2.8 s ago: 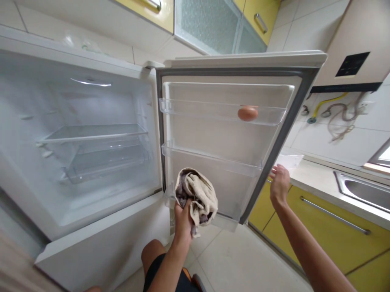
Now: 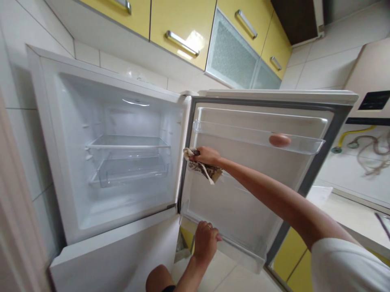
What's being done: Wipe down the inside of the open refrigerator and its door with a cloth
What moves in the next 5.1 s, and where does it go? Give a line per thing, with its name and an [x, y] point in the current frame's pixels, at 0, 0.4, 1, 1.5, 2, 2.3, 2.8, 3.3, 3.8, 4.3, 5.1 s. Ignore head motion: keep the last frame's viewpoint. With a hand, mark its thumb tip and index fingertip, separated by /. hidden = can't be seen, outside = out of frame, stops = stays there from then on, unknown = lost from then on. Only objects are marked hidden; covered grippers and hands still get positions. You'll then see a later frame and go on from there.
beige cleaning cloth: [203, 165] [202, 162] [250, 176] [291, 196] [207, 168] [187, 158] [238, 172] [271, 176] [220, 157] [187, 155] [213, 171]
refrigerator door with clear shelves: [251, 172] [250, 170] [243, 169] [240, 168] [242, 170] [246, 168] [241, 167] [239, 168] [238, 171] [240, 177] [260, 170]
left hand: [218, 236]/[218, 239] [216, 235]/[217, 240] [215, 233]/[219, 238] [215, 232]/[218, 236] [219, 233]/[219, 235] [218, 232]/[219, 236] [218, 232]/[218, 236] [217, 232]/[219, 236] [218, 232]/[218, 235] [217, 233]/[219, 236] [196, 201]/[202, 187]
right hand: [189, 159]/[197, 158] [199, 154]/[198, 155] [248, 165]/[246, 168] [304, 206]/[299, 195] [206, 173]/[201, 169] [187, 155]/[186, 151] [236, 169]/[235, 168] [277, 171]/[276, 165] [221, 151]/[222, 149] [194, 155]/[191, 146] [222, 173]/[215, 159]

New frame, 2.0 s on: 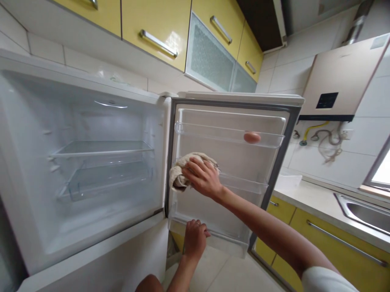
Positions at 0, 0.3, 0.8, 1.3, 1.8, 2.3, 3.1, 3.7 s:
beige cleaning cloth: [189, 170] [169, 161] [220, 170] [248, 172] [203, 157] [167, 158] [192, 172] [171, 154]
refrigerator door with clear shelves: [224, 169] [228, 166] [224, 166] [222, 167] [221, 170] [224, 175] [236, 168] [236, 168]
left hand: [207, 232]/[207, 235] [206, 232]/[207, 236] [206, 232]/[206, 236] [205, 232]/[207, 236] [206, 232]/[206, 235] [206, 233]/[207, 236] [174, 205]/[183, 190] [174, 149]/[172, 148]
right hand: [188, 175]/[183, 171] [169, 158]/[169, 154] [217, 168]/[217, 167] [253, 166]/[253, 161] [203, 151]/[204, 150] [174, 158]/[171, 148] [201, 173]/[194, 160] [210, 195]/[203, 156]

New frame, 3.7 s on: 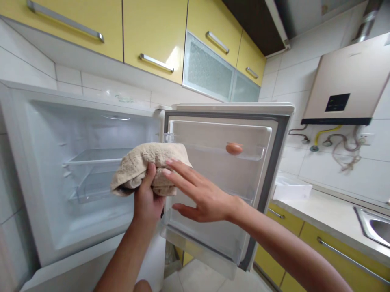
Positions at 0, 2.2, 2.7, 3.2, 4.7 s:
beige cleaning cloth: [151, 166] hidden [271, 168] [170, 143] [228, 134]

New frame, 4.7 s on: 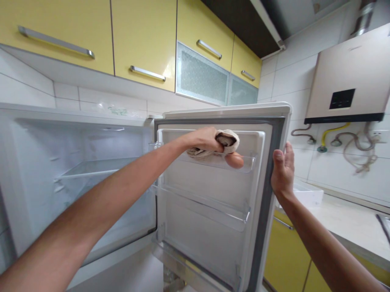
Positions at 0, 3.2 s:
beige cleaning cloth: [216, 143] [82, 243]
refrigerator door with clear shelves: [210, 195] [180, 206]
left hand: [220, 153]/[218, 150] [86, 247]/[83, 237]
right hand: [278, 151]/[286, 141] [124, 262]/[119, 258]

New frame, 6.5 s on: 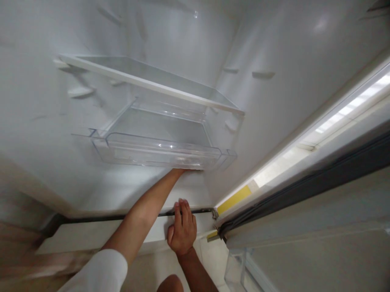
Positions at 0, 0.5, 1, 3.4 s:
beige cleaning cloth: [174, 181] [194, 191] [121, 184] hidden

